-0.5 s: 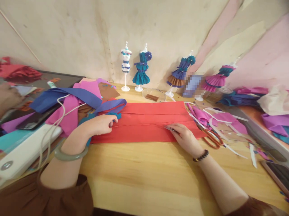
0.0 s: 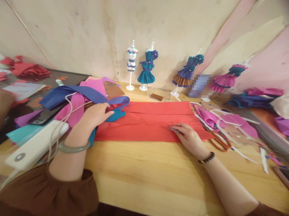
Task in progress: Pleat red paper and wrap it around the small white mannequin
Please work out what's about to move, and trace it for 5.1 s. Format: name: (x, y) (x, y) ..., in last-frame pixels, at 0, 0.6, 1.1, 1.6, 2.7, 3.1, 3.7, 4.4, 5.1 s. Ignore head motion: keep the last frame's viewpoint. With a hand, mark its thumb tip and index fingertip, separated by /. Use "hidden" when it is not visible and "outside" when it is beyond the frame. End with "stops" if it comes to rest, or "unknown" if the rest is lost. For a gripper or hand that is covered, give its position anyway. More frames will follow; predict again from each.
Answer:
small thread snips: (176, 130) (174, 130) (174, 130) (178, 130) (184, 130) stops
teal paper strip: (108, 117) (91, 125) (93, 119) stops
indigo paper strip: (117, 101) (95, 101) (110, 102) stops
left hand: (113, 113)/(110, 112) (93, 97)/(78, 88) (140, 128)/(142, 124) (128, 125)/(126, 126) (116, 128)/(114, 128) (115, 127)/(113, 126) (115, 128)/(115, 124) (108, 114)/(103, 116) (159, 148)/(162, 140)
right hand: (176, 131)/(169, 129) (175, 131)/(169, 129) (175, 131)/(169, 129) (177, 130)/(171, 129) (182, 132)/(177, 131) (182, 130)/(176, 129) (182, 132)/(176, 130) (181, 132)/(176, 130) (182, 130)/(176, 127)

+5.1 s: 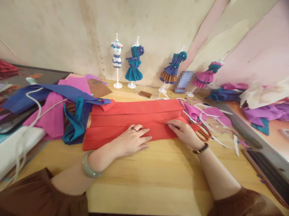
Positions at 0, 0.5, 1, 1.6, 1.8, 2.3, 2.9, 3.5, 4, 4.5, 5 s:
small thread snips: (173, 125) (176, 136) (177, 144) (178, 144) (179, 144) (174, 144) (169, 144) (168, 143) stops
left hand: (148, 146)/(152, 138) (149, 155)/(151, 140) (148, 142)/(149, 140) (143, 143)/(152, 141) (143, 143)/(152, 141) (143, 143)/(152, 141) (142, 143)/(153, 142) (144, 144)/(151, 141) stops
right hand: (169, 126)/(164, 124) (173, 136)/(166, 130) (173, 144)/(172, 143) (175, 144)/(176, 145) (176, 144)/(176, 145) (171, 145)/(172, 144) (166, 145)/(166, 143) (166, 145)/(166, 143) stops

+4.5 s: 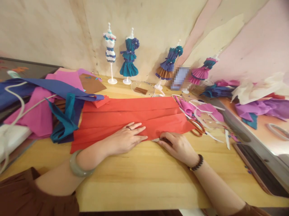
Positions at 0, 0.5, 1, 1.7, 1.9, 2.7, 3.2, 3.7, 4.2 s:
small thread snips: (162, 140) (161, 140) (159, 140) (158, 140) (158, 141) (157, 141) (157, 141) (155, 141) (154, 141)
left hand: (140, 141)/(147, 138) (140, 142)/(147, 138) (141, 142)/(148, 137) (141, 142)/(148, 134) (141, 142)/(148, 134) (141, 142)/(148, 134) (142, 142)/(149, 134) (142, 141)/(149, 132) (142, 141)/(148, 132)
right hand: (159, 141)/(159, 139) (159, 142)/(159, 140) (156, 141)/(158, 140) (156, 142)/(158, 141) (156, 141)/(157, 141) (154, 142)/(156, 141) (153, 142)/(155, 142) (152, 143)/(154, 142) (151, 143)/(153, 142)

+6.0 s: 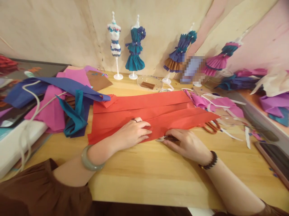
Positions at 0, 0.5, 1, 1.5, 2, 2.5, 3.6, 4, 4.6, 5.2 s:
small thread snips: (168, 139) (166, 138) (165, 139) (163, 139) (161, 140) (161, 140) (161, 141) (163, 140) (161, 141) (161, 141)
left hand: (149, 136)/(151, 134) (148, 137)/(150, 135) (147, 137)/(151, 135) (148, 138)/(151, 136) (148, 138)/(150, 136) (145, 135)/(150, 135) (143, 132)/(151, 132) (145, 132)/(149, 134) stops
right hand: (164, 140)/(166, 139) (164, 140)/(166, 140) (162, 140)/(164, 140) (160, 141)/(162, 140) (159, 142)/(161, 140) (158, 142)/(161, 141) (158, 143)/(160, 141) (160, 143)/(162, 140) (159, 143)/(162, 141) (158, 144)/(160, 141)

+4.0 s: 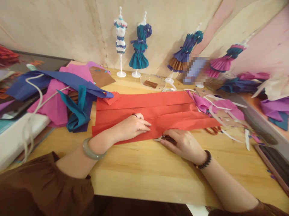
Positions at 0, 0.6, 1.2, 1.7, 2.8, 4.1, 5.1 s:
small thread snips: (165, 138) (163, 139) (163, 139) (162, 139) (169, 142) (188, 95) (196, 95)
left hand: (147, 130)/(152, 132) (148, 132)/(153, 133) (148, 132)/(153, 134) (148, 132)/(154, 133) (148, 132)/(153, 133) (140, 128)/(143, 123) (141, 128)/(143, 121)
right hand: (162, 141)/(164, 139) (161, 141)/(163, 139) (160, 142)/(162, 139) (159, 141)/(162, 140) (165, 146)/(167, 139) (186, 94)/(187, 91) (188, 95)/(186, 96)

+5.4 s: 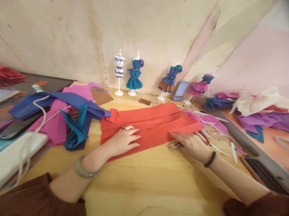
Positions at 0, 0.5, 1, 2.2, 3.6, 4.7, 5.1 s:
pleated red paper sheet: (147, 128) (152, 132) (151, 131) (152, 127) (152, 128) (153, 130) (153, 130)
small thread snips: (177, 145) (185, 142) (163, 153) (170, 140) (172, 149) (167, 151) (167, 151)
left hand: (139, 145)/(141, 138) (142, 151)/(139, 145) (137, 148)/(137, 142) (154, 174)/(157, 149) (150, 156)/(153, 150) (145, 156)/(149, 150) (145, 157)/(150, 150)
right hand: (179, 142)/(170, 135) (186, 140)/(179, 136) (164, 149)/(155, 145) (170, 140)/(170, 144) (168, 150)/(172, 151) (164, 152)/(166, 152) (164, 153)/(167, 153)

